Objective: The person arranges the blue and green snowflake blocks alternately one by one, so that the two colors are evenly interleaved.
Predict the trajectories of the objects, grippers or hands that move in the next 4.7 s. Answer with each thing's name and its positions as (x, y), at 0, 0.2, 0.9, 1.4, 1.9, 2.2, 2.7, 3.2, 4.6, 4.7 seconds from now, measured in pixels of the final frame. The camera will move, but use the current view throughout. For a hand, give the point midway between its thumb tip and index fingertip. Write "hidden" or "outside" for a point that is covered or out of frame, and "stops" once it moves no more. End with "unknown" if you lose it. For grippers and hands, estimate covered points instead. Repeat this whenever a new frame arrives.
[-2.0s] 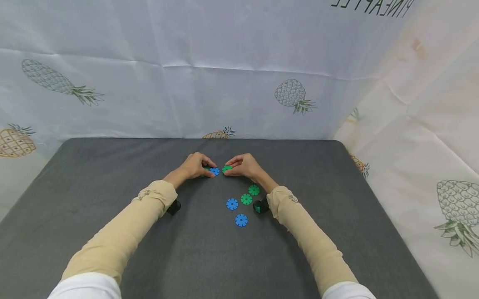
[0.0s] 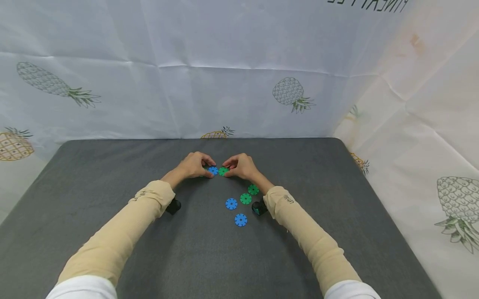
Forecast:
left hand: (213, 172) (214, 171) (223, 170) stops
right hand: (223, 171) (223, 172) (240, 165) (246, 182) (247, 213) (245, 219) (240, 223) (240, 222) (245, 227) (246, 226)

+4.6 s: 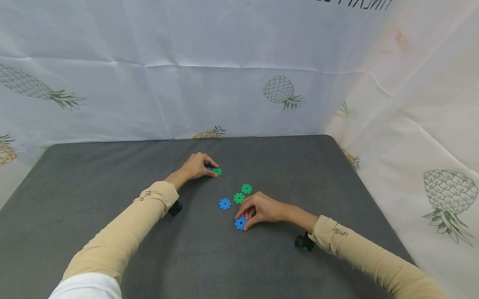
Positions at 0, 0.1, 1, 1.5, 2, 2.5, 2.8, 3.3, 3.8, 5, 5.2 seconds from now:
blue snowflake block: (241, 223) (241, 222) (243, 201) (247, 182) (238, 174) (231, 170) (229, 170) stops
right hand: (239, 228) (239, 226) (244, 205) (247, 184) (237, 175) (229, 171) stops

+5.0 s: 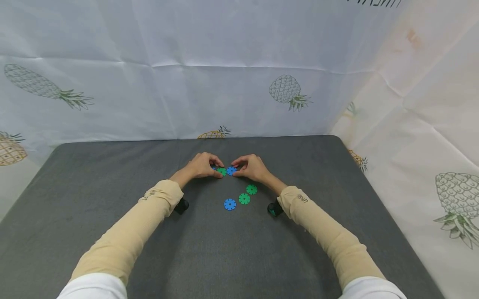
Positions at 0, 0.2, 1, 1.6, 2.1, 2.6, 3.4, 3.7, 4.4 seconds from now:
green snowflake block: (251, 189) (251, 189) (251, 189) (251, 189) (252, 190) (253, 189) (254, 176) (248, 173) (242, 170)
left hand: (221, 172) (222, 172) (228, 170) stops

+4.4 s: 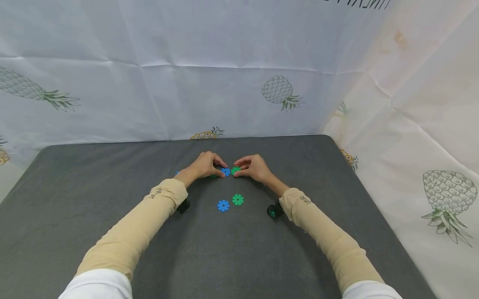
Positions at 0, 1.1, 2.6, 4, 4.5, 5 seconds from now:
blue snowflake block: (223, 205) (223, 205) (223, 205) (232, 223) (232, 226) (235, 227)
left hand: (225, 172) (225, 172) (236, 172) stops
right hand: (233, 171) (236, 171) (227, 204) (229, 227) (228, 231) (233, 231)

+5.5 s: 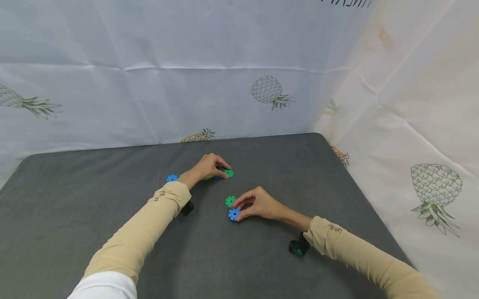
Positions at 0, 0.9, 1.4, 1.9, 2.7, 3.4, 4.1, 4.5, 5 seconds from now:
blue snowflake block: (234, 214) (245, 186) (243, 176) (240, 172) stops
left hand: (228, 174) (228, 174) (229, 174) (228, 174) (229, 174) (229, 172) (236, 173) stops
right hand: (234, 216) (245, 186) (244, 175) (239, 171) (238, 173) (238, 173) (245, 172) (239, 195) (230, 203)

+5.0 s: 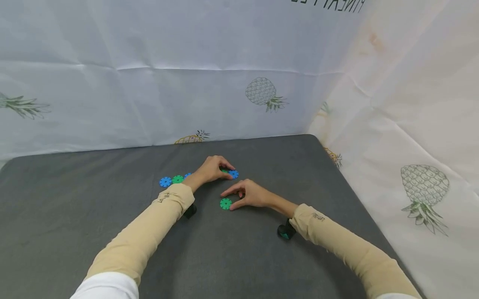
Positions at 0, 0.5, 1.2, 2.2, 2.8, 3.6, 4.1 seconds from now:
green snowflake block: (225, 203) (227, 205) (241, 189) (249, 174) (245, 173) stops
right hand: (225, 204) (226, 206) (241, 189) (250, 174) (245, 173) stops

